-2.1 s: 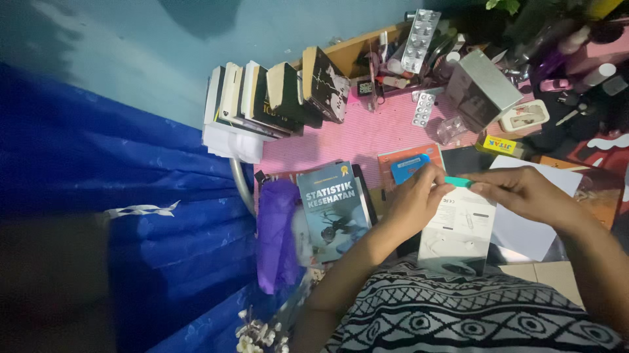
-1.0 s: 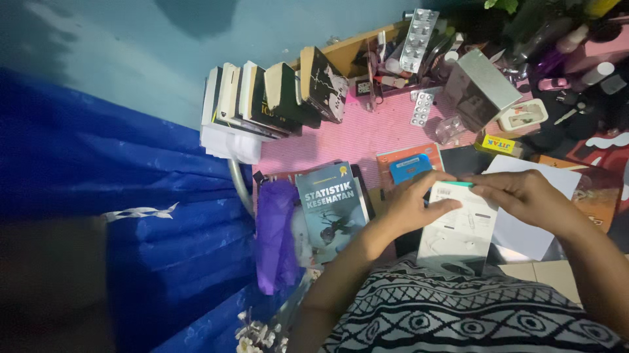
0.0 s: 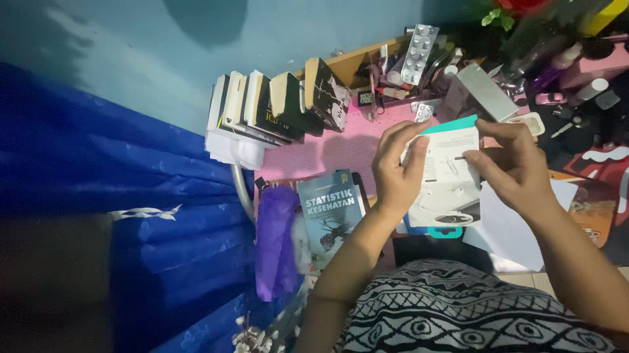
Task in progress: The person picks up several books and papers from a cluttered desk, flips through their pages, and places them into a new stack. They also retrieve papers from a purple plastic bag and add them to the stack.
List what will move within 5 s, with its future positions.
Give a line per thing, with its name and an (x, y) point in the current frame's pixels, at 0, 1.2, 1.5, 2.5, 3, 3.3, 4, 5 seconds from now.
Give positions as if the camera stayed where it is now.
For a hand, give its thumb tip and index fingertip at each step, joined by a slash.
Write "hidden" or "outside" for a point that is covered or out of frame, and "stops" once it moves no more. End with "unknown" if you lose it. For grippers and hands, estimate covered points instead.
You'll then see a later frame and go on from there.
white and teal product box: (446, 174) (435, 155) (419, 145) (435, 128) (424, 136) (367, 122) (339, 74) (337, 81)
left hand: (425, 139)/(424, 122) (404, 120)/(404, 114) (390, 112)/(392, 107) (424, 145)/(413, 127) (425, 154)/(412, 136) (378, 142)/(363, 130) (356, 87)/(345, 94) (314, 202)/(295, 203)
right hand: (471, 158)/(482, 129) (483, 150)/(475, 110) (453, 204)/(436, 157) (440, 172)/(443, 133) (444, 145)/(460, 96) (400, 134)/(401, 89) (415, 171)/(409, 147) (353, 218)/(353, 194)

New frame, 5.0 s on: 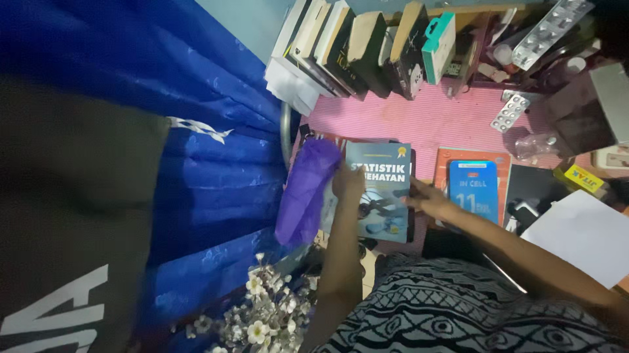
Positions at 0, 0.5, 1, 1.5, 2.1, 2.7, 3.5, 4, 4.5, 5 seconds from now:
Statistik Kesehatan textbook: (379, 191) (406, 178) (472, 158) (483, 194) (511, 172) (515, 117) (511, 131) (516, 126) (503, 138) (481, 140)
left hand: (363, 168)/(342, 161) (382, 146)/(383, 135) (436, 123)/(436, 121) (462, 157)/(456, 163) (480, 125)/(483, 122) (463, 78)/(480, 70) (461, 104)/(465, 89) (453, 110)/(454, 106) (470, 114)/(493, 120) (454, 128)/(481, 133)
right hand: (401, 200)/(408, 174) (442, 191)/(444, 162) (498, 182)/(493, 163) (499, 206)/(497, 203) (539, 158)/(591, 111) (493, 213)/(491, 194) (560, 130)/(557, 119) (597, 120)/(572, 115) (570, 129)/(543, 123) (568, 130)/(533, 126)

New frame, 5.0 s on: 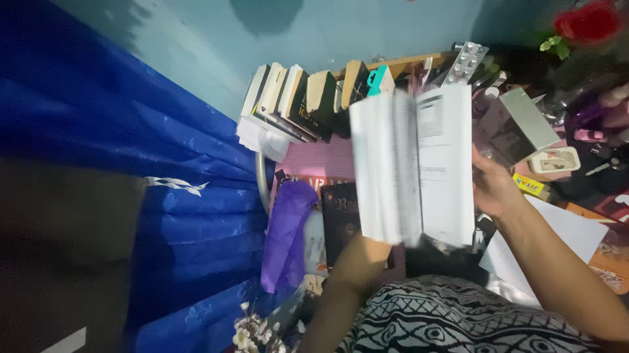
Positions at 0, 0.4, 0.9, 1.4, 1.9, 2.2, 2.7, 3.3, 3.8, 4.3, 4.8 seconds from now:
Statistik Kesehatan textbook: (415, 165) (407, 169) (420, 162) (397, 148) (255, 143) (220, 117) (266, 96) (288, 97) (299, 93) (282, 93) (287, 95)
black book with white cover art: (354, 84) (354, 84) (354, 84) (354, 84) (354, 84) (354, 84) (354, 84) (354, 84) (354, 84) (358, 82) (350, 98)
left hand: (394, 158)/(417, 159) (377, 157)/(398, 158) (378, 147)/(383, 151) (354, 156)/(354, 143) (235, 158)/(230, 151) (212, 128)/(203, 120) (257, 100)/(252, 98) (285, 100)/(278, 97) (297, 100)/(291, 96) (283, 116)/(258, 104) (326, 182)/(319, 177)
right hand: (473, 146)/(451, 148) (469, 151)/(447, 153) (442, 168)/(441, 156) (430, 145)/(424, 124) (321, 117)/(312, 104) (304, 125)/(287, 118) (324, 122)/(303, 112) (328, 123)/(306, 111) (328, 128)/(309, 112) (344, 86)/(354, 54) (336, 117)/(347, 91)

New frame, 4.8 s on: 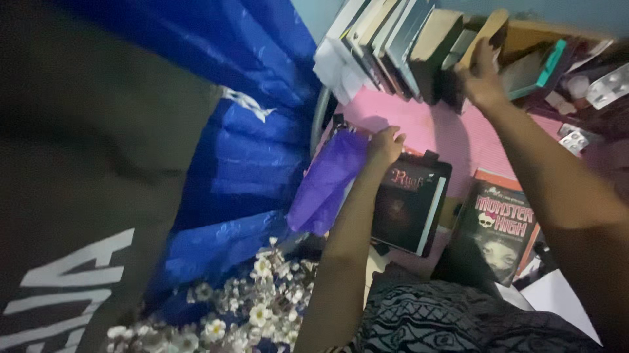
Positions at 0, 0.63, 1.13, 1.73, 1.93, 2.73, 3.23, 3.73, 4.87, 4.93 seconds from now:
black Ruah book: (405, 204) (409, 206) (423, 192) outside outside outside outside outside outside outside
black book with white cover art: (484, 49) (498, 47) stops
left hand: (403, 138)/(397, 129) (401, 169)/(382, 153) (419, 165)/(405, 134) outside outside outside outside (618, 121)/outside (619, 144)/outside (612, 122)/outside
right hand: (458, 68)/(488, 39) (427, 190)/(446, 168) (415, 194)/(427, 173) outside outside outside outside outside outside outside

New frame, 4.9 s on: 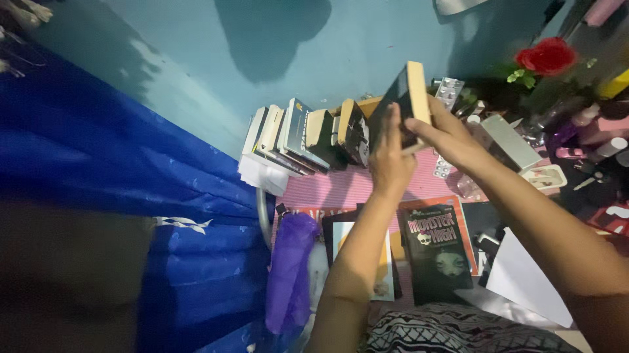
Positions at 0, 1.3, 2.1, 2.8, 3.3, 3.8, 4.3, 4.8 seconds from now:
black Ruah book: (401, 112) (349, 115) (357, 130) stops
orange and white book: (364, 260) (364, 260) (364, 260) (366, 263) (367, 259) (400, 181) (475, 137) (467, 146)
left hand: (409, 142)/(393, 103) (354, 132)/(330, 111) (425, 139)/(424, 122) (374, 239)/(367, 213) (375, 233)/(372, 218) (401, 152)/(393, 136) (414, 142)/(419, 130) (413, 152)/(419, 141)
right hand: (408, 123)/(413, 94) (342, 126)/(355, 104) (433, 149)/(428, 125) (414, 183)/(402, 160) (417, 192)/(405, 171) (428, 183)/(423, 177) (498, 126)/(490, 116) (443, 149)/(450, 113)

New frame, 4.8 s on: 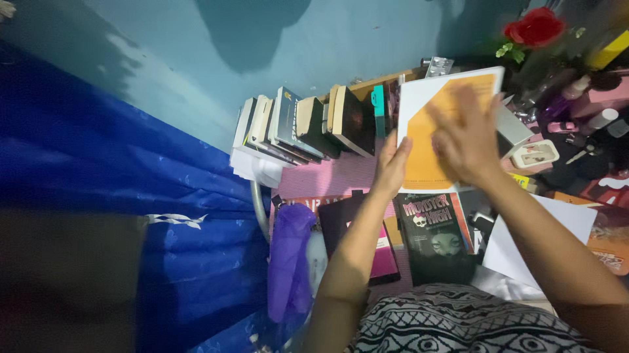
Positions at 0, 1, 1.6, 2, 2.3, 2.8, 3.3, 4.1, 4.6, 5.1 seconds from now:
orange and white book: (447, 130) (443, 144) (453, 146) (455, 151) (477, 150) (542, 168) (593, 185) (467, 129) (347, 90) (372, 104)
left hand: (407, 139)/(413, 127) (434, 126)/(426, 113) (428, 128)/(441, 120) (445, 137)/(454, 131) (476, 140)/(486, 134) (550, 152)/(554, 144) (589, 170)/(584, 156) (432, 134)/(435, 119) (345, 110)/(336, 96) (377, 124)/(367, 115)
right hand: (436, 135)/(442, 99) (475, 137)/(455, 130) (464, 156)/(451, 142) (500, 151)/(469, 153) (542, 155)/(507, 149) outside/(600, 174) outside (509, 132)/(510, 122) (388, 110)/(393, 72) (449, 175)/(443, 158)

